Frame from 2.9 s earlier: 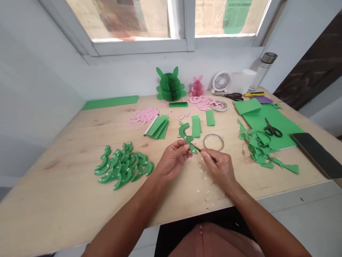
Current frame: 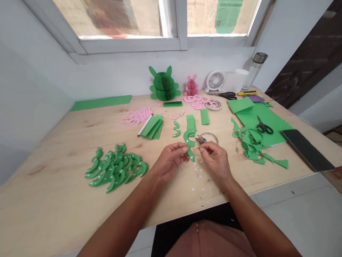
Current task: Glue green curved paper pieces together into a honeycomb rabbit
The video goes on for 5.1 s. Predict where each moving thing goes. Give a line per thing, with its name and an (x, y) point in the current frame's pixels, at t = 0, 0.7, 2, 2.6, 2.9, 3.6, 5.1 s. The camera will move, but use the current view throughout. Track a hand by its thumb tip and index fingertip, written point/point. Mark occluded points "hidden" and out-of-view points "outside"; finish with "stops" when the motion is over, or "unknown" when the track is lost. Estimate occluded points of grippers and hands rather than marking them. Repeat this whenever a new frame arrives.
green curved paper piece: (190, 144) (188, 143) (179, 138) (179, 139) (181, 139) (181, 139) (185, 140)
left hand: (190, 149)/(188, 150) (189, 149)/(186, 149) (180, 144)/(178, 143) (180, 145)/(178, 143) (181, 146)/(179, 144) (182, 145)/(180, 144) (187, 146)/(187, 148)
right hand: (202, 150)/(201, 154) (198, 151)/(196, 158) (203, 160)/(201, 163) (245, 197)/(246, 204) (252, 194)/(249, 196) (184, 138)/(188, 147) (187, 138)/(189, 144)

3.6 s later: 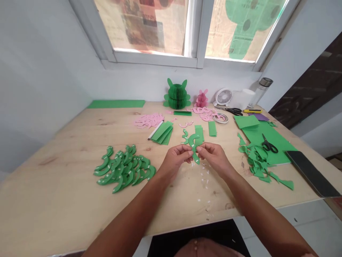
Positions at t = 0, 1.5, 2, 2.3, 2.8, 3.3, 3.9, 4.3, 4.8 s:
green curved paper piece: (194, 148) (196, 149) (196, 149) (197, 147) (196, 147) (198, 151) (193, 158) stops
left hand: (195, 153)/(192, 152) (199, 155)/(197, 157) (197, 153)/(194, 157) (190, 147)/(190, 151) (177, 145)/(177, 145) (107, 193)/(108, 189) (110, 187)/(109, 180) (92, 186)/(96, 181) (89, 188)/(91, 184)
right hand: (197, 147)/(199, 156) (199, 147)/(199, 154) (198, 149)/(198, 154) (198, 147)/(199, 153) (200, 147)/(200, 152) (201, 151)/(200, 155) (196, 159)/(196, 163) stops

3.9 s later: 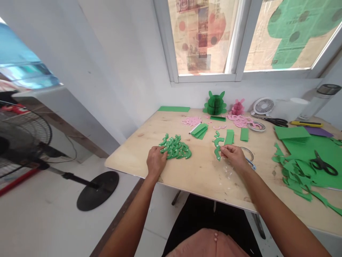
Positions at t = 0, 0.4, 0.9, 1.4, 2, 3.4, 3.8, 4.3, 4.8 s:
green curved paper piece: (217, 148) (217, 148) (217, 148) (216, 148) (215, 149) (214, 149) (213, 151) stops
green curved paper piece: hidden (163, 143) (163, 142) (163, 142) (180, 138) (209, 149) (210, 150) stops
left hand: (165, 153)/(165, 150) (158, 149)/(159, 149) (157, 149)/(157, 149) (156, 150)/(156, 149) (176, 146)/(175, 143) (209, 140)/(209, 136) (211, 141)/(210, 138) stops
right hand: (219, 148)/(220, 153) (219, 148)/(219, 153) (220, 148)/(220, 154) (218, 148)/(218, 154) (217, 147)/(217, 153) (215, 148)/(217, 155) (214, 150)/(216, 157) (213, 153)/(213, 157) (213, 154)/(213, 158)

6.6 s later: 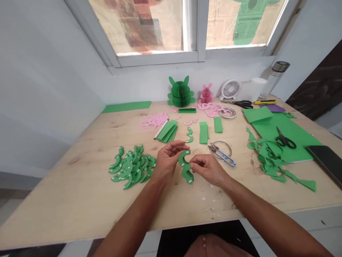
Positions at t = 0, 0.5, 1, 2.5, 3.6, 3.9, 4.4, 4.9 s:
green curved paper piece: (188, 166) (187, 166) (187, 167) (192, 155) (193, 155) (192, 154) (192, 156) (191, 157)
green curved paper piece: (186, 167) (186, 167) (186, 168) (191, 156) (192, 155) (191, 154) (191, 156) (190, 158)
left hand: (188, 152)/(184, 144) (188, 152)/(184, 144) (188, 152)/(184, 144) (191, 155)/(190, 157) (195, 158)/(193, 156) (194, 156)/(192, 156) (192, 153)/(189, 154) (190, 153)/(188, 154)
right hand: (191, 166)/(191, 171) (190, 166)/(191, 171) (190, 166)/(191, 171) (194, 154)/(195, 161) (194, 158)/(193, 159) (195, 157)/(193, 160) (195, 157)/(194, 162) (195, 159)/(195, 164)

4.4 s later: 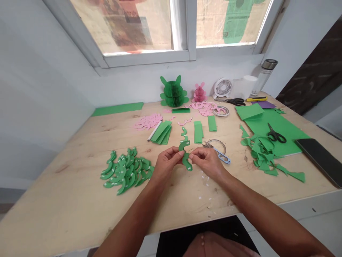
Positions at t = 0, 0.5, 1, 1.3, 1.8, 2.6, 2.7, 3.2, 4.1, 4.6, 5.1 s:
green curved paper piece: (186, 156) (185, 157) (184, 159) (184, 161) (183, 163) (181, 165) (181, 165) (182, 165) (184, 152) (186, 158) (187, 155)
green curved paper piece: (185, 156) (184, 158) (183, 160) (183, 162) (182, 164) (181, 165) (181, 166) (181, 165) (184, 152) (186, 158) (187, 155)
left hand: (186, 153)/(184, 155) (184, 153)/(182, 154) (182, 151)/(181, 153) (183, 151)/(182, 152) (182, 151)/(181, 153) (183, 152)/(181, 153) (183, 152)/(181, 153) (183, 151)/(182, 151) (188, 153)/(185, 157) (188, 162)/(186, 165) (185, 158)/(186, 151)
right hand: (190, 157)/(189, 162) (189, 159)/(190, 164) (188, 161)/(188, 166) (188, 162)/(188, 167) (187, 164)/(187, 168) (186, 166)/(186, 170) (186, 166)/(186, 171) (186, 164)/(186, 169) (188, 154)/(188, 158) (191, 153)/(189, 148) (191, 153)/(190, 149)

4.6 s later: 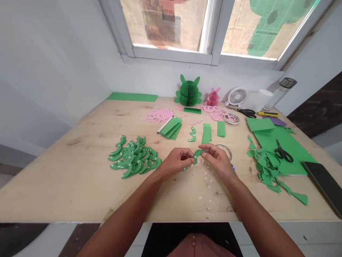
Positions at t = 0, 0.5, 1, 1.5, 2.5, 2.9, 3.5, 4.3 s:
green curved paper piece: (196, 157) (197, 155) (198, 149) stops
green curved paper piece: (196, 157) (197, 155) (198, 149) stops
left hand: (197, 161)/(195, 164) (196, 157)/(196, 150) (199, 154)/(197, 154) stops
right hand: (202, 154)/(199, 148) (201, 153)/(199, 149) (204, 149)/(204, 145) (206, 147)/(200, 148) (206, 147)/(202, 147) (207, 147)/(203, 147) (207, 149)/(202, 147) (209, 149)/(202, 146)

